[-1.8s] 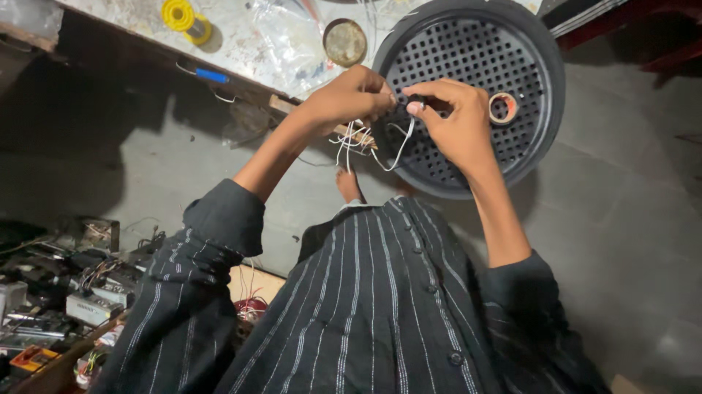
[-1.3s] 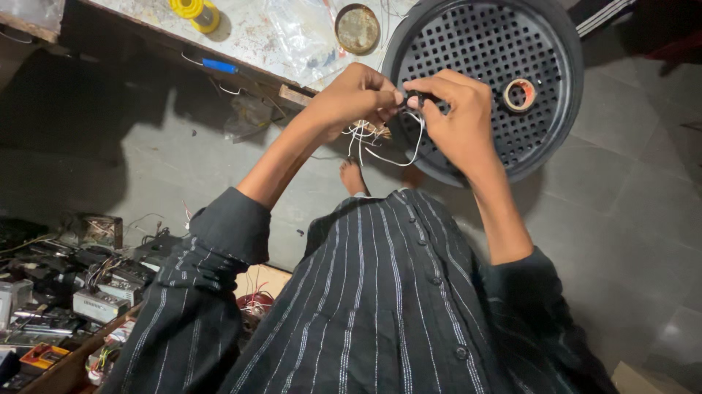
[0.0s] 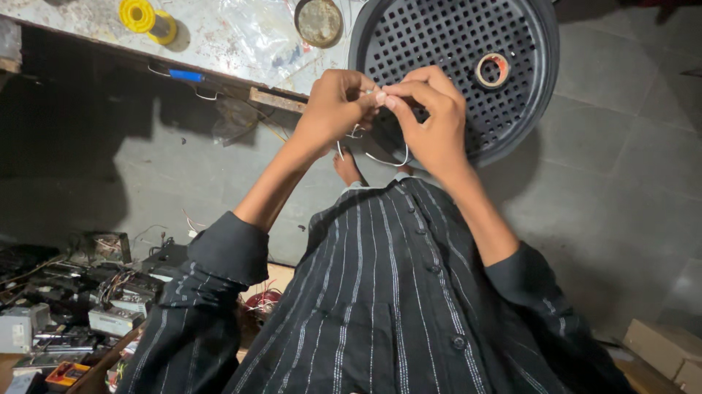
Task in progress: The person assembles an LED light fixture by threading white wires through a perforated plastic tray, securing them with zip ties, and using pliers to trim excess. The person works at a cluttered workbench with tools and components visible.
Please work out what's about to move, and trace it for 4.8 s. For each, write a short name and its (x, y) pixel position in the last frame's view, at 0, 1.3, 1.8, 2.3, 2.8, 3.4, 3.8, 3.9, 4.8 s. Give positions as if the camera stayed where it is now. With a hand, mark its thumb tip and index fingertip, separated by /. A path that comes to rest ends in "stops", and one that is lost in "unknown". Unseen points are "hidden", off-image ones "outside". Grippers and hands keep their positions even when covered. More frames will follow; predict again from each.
white wires with small LED: (405, 159) (407, 156) (410, 153) (403, 170) (396, 151) (429, 165) (420, 146) (420, 141) (382, 41)
black tape roll with orange core: (493, 71) (493, 71) (493, 71) (493, 71) (493, 71) (493, 71) (493, 71) (498, 77) outside
left hand: (381, 95)/(378, 102) (387, 94)/(386, 101) (387, 106)/(383, 107) (374, 104)/(368, 102) (367, 109)/(372, 95) (389, 117)/(381, 112) (393, 86)/(392, 86) (385, 73)/(387, 77) (378, 56)/(378, 55)
right hand: (391, 100)/(392, 88) (403, 91)/(407, 90) (396, 92)/(399, 89) (387, 103)/(384, 94) (387, 107)/(388, 121) (402, 116)/(405, 110) (442, 94)/(440, 74) (465, 87)/(482, 50) outside

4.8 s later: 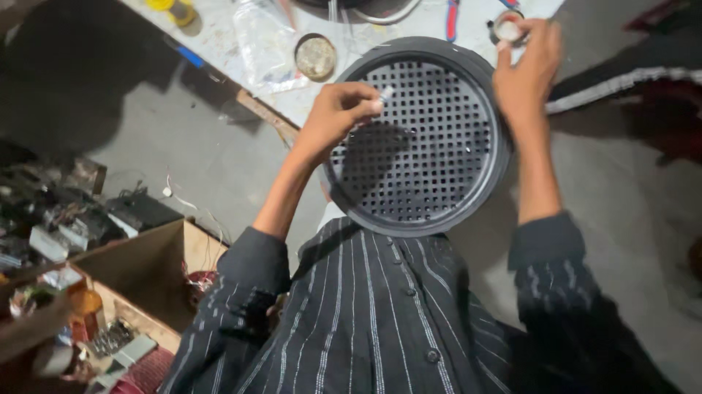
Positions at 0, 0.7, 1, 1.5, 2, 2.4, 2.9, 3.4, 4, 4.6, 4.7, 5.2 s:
round black perforated tray: (414, 142) (438, 147) (444, 146) (444, 146) (444, 146) (444, 146) (443, 146) (424, 154) (408, 136) stops
white wires with small LED: (383, 97) (399, 154) (447, 151) (457, 149) (404, 149) (381, 157) stops
black tape roll with orange core: (509, 30) hidden hidden hidden hidden hidden (536, 25) stops
clear plastic bag of zip ties: (268, 46) (268, 46) (268, 46) (268, 46) (268, 46) (268, 46) (268, 46) (268, 46) (263, 20) (273, 6) (276, 3) outside
left hand: (378, 107)/(379, 106) (398, 83)/(395, 83) (438, 152)/(438, 143) (447, 155)/(444, 149) (404, 92)/(397, 91) (321, 83)/(320, 81) (355, 120)/(346, 109) (337, 168)/(327, 154) (250, 58)/(247, 46) (256, 42)/(255, 17) (256, 41)/(255, 16) (255, 43)/(245, 10)
right hand: (507, 52)/(518, 36) (461, 157)/(460, 151) (465, 154)/(469, 147) (468, 155)/(468, 147) (458, 152)/(460, 145) (506, 153)/(514, 142) (526, 175)/(537, 181) (523, 152)/(526, 150) (274, 29)/(274, 28) (269, 31)/(277, 30) (268, 31)/(277, 29) (273, 19)/(280, 17)

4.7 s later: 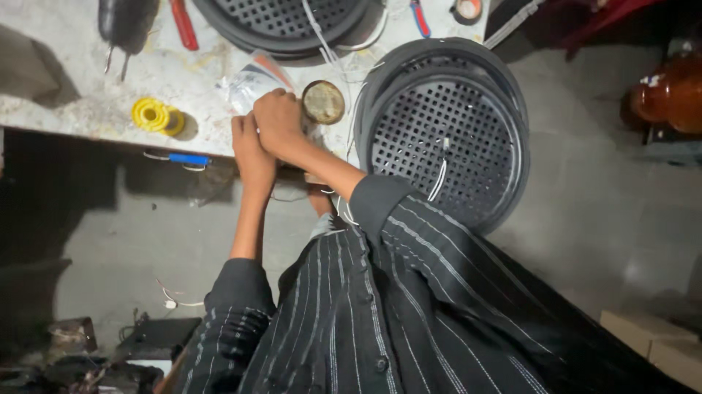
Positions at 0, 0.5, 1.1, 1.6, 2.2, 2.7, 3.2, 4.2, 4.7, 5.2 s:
thin white zip tie: hidden hidden hidden hidden hidden hidden (266, 103) (340, 128) (348, 139) (345, 133)
left hand: (269, 133)/(259, 111) (269, 135)/(248, 111) (268, 143)/(251, 107) (270, 137)/(246, 111) (274, 139)/(238, 109) (262, 119)/(260, 125) (262, 116)/(258, 132) (260, 119)/(246, 126) (347, 111)/(346, 114) (339, 108)/(340, 113)
right hand: (265, 116)/(271, 111) (265, 104)/(269, 99) (265, 120)/(273, 108) (275, 131)/(275, 117) (268, 117)/(275, 117) (269, 121)/(280, 120) (273, 115)/(278, 117) (344, 108)/(346, 107) (344, 127)/(341, 117) (344, 122)/(344, 115)

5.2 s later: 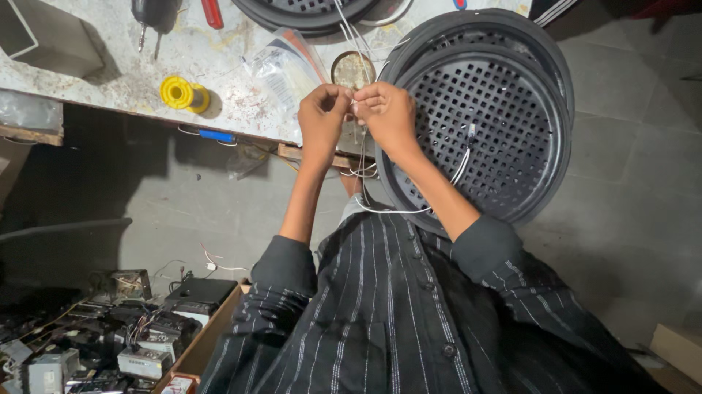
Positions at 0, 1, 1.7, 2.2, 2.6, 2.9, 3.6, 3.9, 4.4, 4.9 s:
thin white zip tie: (355, 118) (511, 135) (515, 136) (505, 137) (504, 137) (503, 137) (502, 134) (500, 135) (494, 129) (509, 135)
left hand: (346, 92)/(349, 97) (403, 111)/(386, 109) (405, 64)/(437, 78) (411, 72)/(449, 94) (409, 72)/(449, 93) (408, 74)/(449, 94) (395, 97)/(427, 106) (398, 102)/(427, 107) (394, 102)/(424, 109) (389, 70)/(417, 76)
right hand: (357, 107)/(356, 99) (529, 142)/(529, 138) (535, 144)/(536, 137) (522, 142)/(523, 137) (518, 144)/(520, 138) (517, 143)/(519, 137) (517, 143)/(517, 137) (516, 142)/(514, 137) (508, 137)/(506, 131) (522, 145)/(526, 138)

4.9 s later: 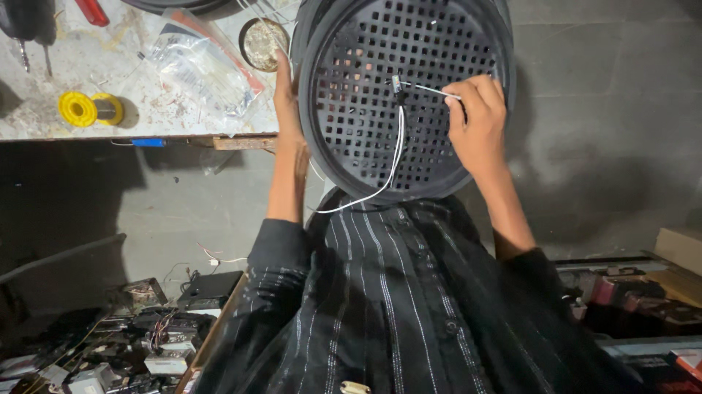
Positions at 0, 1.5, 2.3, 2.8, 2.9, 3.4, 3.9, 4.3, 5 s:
round black perforated tray: (401, 94) (352, 88) stops
white wires with small LED: (395, 162) (386, 159) (386, 158) (385, 159) (383, 158) (383, 158) (382, 161) (382, 167) (325, 186)
thin white zip tie: (431, 90) (414, 89) (409, 80) (410, 80) (409, 80) (408, 80) (410, 86) (414, 88) (362, 67)
left hand: (279, 52)/(320, 46) (386, 84)/(384, 78) (404, 77)/(402, 79) (404, 79)/(405, 81) (404, 78)/(404, 81) (404, 78)/(404, 78) (404, 81)/(405, 80) (404, 91)/(403, 85) (360, 102)/(346, 106)
right hand: (448, 98)/(449, 90) (422, 86)/(431, 79) (413, 83)/(414, 76) (412, 83)/(416, 76) (412, 83)/(416, 76) (411, 84)/(413, 74) (414, 88)/(416, 82) (421, 88)/(425, 83) (375, 69)/(364, 53)

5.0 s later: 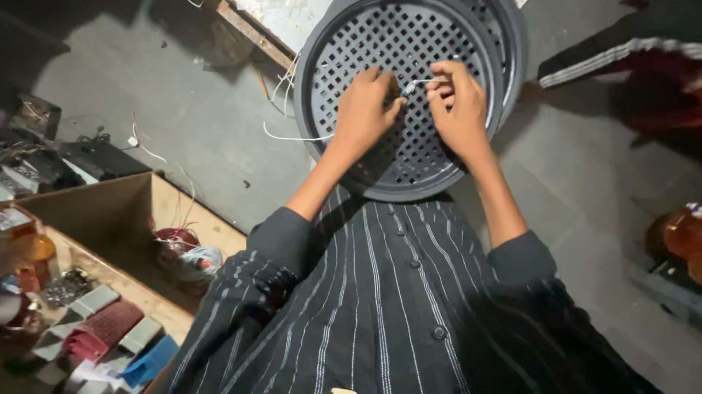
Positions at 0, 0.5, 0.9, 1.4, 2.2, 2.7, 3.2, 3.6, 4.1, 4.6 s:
white wires with small LED: (322, 138) (341, 130) (344, 130) (352, 133) (352, 132) (354, 132) (353, 131) (349, 135) stops
thin white zip tie: (423, 81) (431, 83) (420, 81) (417, 79) (417, 80) (416, 82) (416, 83) (407, 83) (406, 82) (413, 88)
left hand: (400, 103)/(389, 96) (408, 86)/(399, 81) (411, 87)/(401, 81) (411, 93)/(407, 83) (412, 89)/(407, 83) (413, 90)/(407, 84) (412, 91)/(406, 85) (408, 95)/(402, 87) stops
right hand: (430, 90)/(433, 72) (429, 84)/(422, 71) (425, 82)/(424, 75) (424, 71)/(424, 70) (424, 73)/(427, 74) (416, 61)/(419, 66) (420, 65)/(422, 69) (413, 69)/(414, 71) (410, 60)/(411, 63) (420, 81)/(418, 82)

